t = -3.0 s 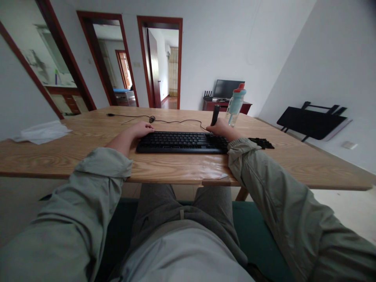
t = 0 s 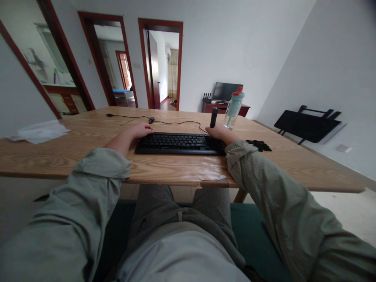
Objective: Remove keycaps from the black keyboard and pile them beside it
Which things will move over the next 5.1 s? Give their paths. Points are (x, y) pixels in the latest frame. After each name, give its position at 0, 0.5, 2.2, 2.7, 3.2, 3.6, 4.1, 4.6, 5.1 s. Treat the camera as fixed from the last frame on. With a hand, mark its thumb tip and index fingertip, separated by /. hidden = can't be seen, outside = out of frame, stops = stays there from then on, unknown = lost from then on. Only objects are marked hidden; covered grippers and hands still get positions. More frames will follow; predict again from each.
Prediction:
black pen-shaped pry tool: (213, 121) (209, 123) (215, 120) (219, 120) (225, 121) (217, 128) (215, 128) (216, 126) (217, 126)
left hand: (153, 133)/(153, 133) (153, 133)/(153, 134) (212, 142)/(203, 135) (212, 140)/(210, 136) (206, 128)/(205, 129) (199, 132)/(200, 132) (198, 129)/(198, 129) (198, 128)/(200, 126) (197, 127)/(197, 113)
right hand: (205, 128)/(208, 128) (204, 130)/(204, 130) (208, 128)/(208, 131) (209, 126)/(210, 129) (217, 113)/(218, 119) (218, 121)/(219, 126) (215, 123)/(217, 129) (218, 119)/(221, 126) (218, 118)/(221, 125)

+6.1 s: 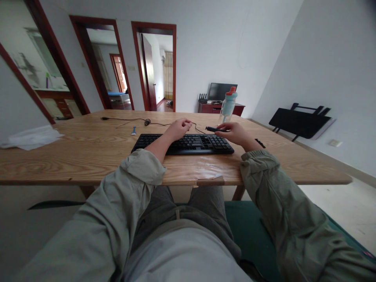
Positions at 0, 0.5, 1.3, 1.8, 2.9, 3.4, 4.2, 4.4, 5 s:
black pen-shaped pry tool: (217, 130) (233, 134) (233, 134) (226, 129) (214, 130) (215, 128) (219, 143) (210, 145) (211, 136)
left hand: (191, 125)/(192, 125) (191, 130)/(192, 133) (190, 131)/(193, 131) unknown
right hand: (215, 133)/(216, 132) (222, 138)/(225, 138) (223, 137)/(225, 137) (221, 134)/(224, 132) (212, 133)/(218, 128) (215, 129)/(218, 126) (219, 145)/(218, 143) (211, 148)/(211, 145) (213, 136)/(214, 137)

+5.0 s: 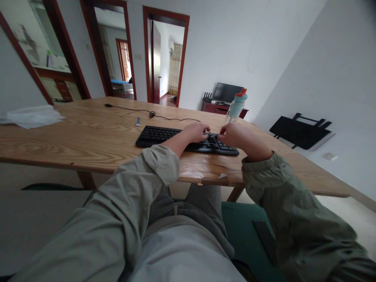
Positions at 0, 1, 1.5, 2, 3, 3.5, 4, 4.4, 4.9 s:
black pen-shaped pry tool: (219, 136) (221, 121) (218, 120) (218, 118) (214, 117) (216, 116) (220, 118) (223, 117) (232, 106)
right hand: (220, 136)/(221, 137) (214, 125)/(215, 129) (210, 124)/(211, 128) (210, 123)/(210, 127) (207, 124)/(207, 124) (209, 124)/(208, 124) (210, 121)/(212, 123) (214, 121)/(216, 122) (221, 103)/(218, 113)

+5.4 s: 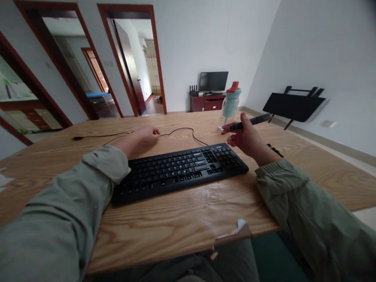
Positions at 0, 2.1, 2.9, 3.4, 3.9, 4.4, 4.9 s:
black pen-shaped pry tool: (248, 123) (237, 132) (177, 178) (251, 154) (294, 165) (292, 162) (263, 143)
small black keycap: (157, 134) (117, 159) hidden hidden hidden hidden hidden
left hand: (158, 138)/(159, 139) (128, 161)/(127, 158) (169, 169)/(173, 157) (152, 151)/(152, 146) (137, 154)/(137, 153) stops
right hand: (240, 110)/(225, 126) (227, 128)/(218, 137) (181, 171)/(159, 163) (242, 156)/(235, 146) (285, 169)/(283, 164) (281, 165)/(279, 164) unknown

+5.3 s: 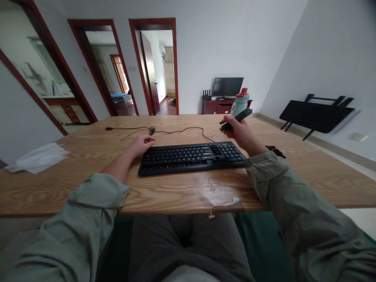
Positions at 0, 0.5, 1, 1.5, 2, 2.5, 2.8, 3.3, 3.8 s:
black pen-shaped pry tool: (236, 120) (230, 136) (230, 140) (228, 143) (229, 141) (230, 140) (230, 142) stops
left hand: (156, 143)/(156, 143) (162, 146)/(163, 146) (189, 153)/(191, 153) (204, 162)/(206, 151) (204, 156)/(206, 152) (207, 158)/(207, 156) (203, 155)/(204, 154) (204, 157)/(204, 156) (201, 152)/(202, 152)
right hand: (223, 116)/(223, 124) (212, 142)/(213, 146) (213, 142)/(217, 151) (211, 143)/(214, 150) (215, 139)/(216, 149) (216, 137)/(216, 147) (215, 143)/(217, 148) stops

